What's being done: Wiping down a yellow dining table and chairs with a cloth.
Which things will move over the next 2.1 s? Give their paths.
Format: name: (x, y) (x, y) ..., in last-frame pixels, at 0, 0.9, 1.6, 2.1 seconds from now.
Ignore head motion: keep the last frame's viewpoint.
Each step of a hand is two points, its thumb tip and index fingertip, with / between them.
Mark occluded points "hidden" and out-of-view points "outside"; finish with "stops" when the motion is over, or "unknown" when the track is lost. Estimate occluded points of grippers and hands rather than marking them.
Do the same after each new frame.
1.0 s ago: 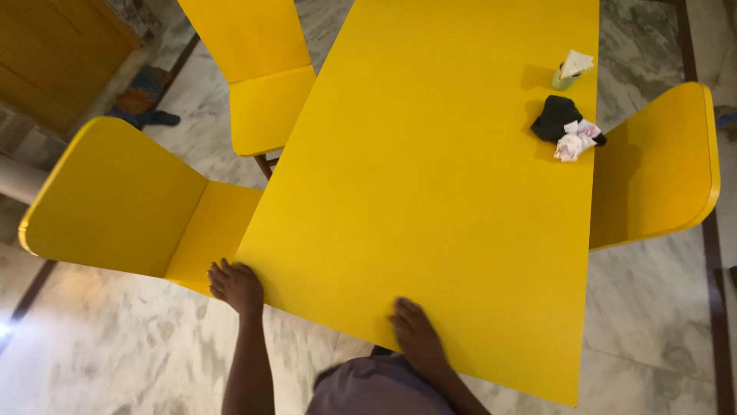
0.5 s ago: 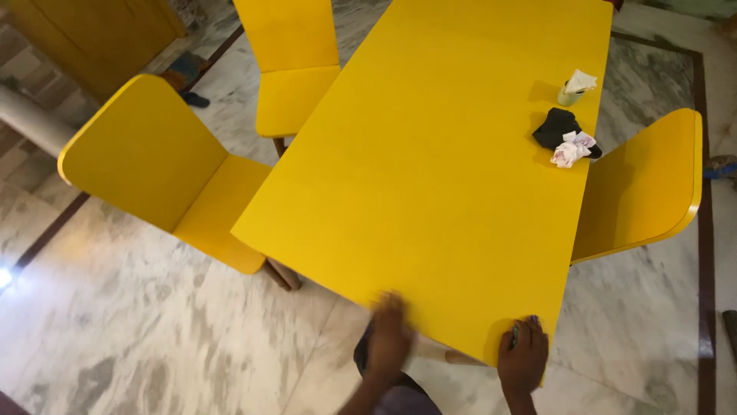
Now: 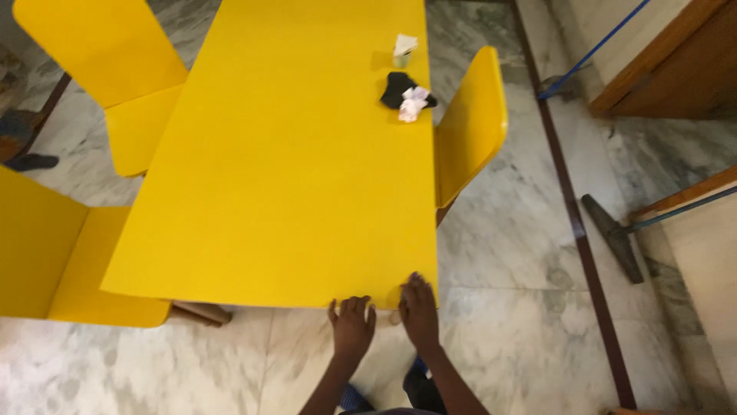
small grey wiping cloth: (413, 288) (437, 261) (337, 188) (404, 211)
left hand: (373, 310)/(367, 298) (395, 288)/(392, 291) (377, 259)/(375, 264) (373, 273)/(370, 276)
right hand: (404, 299)/(407, 283) (436, 270)/(426, 263) (333, 197)/(327, 185) (408, 212)/(399, 218)

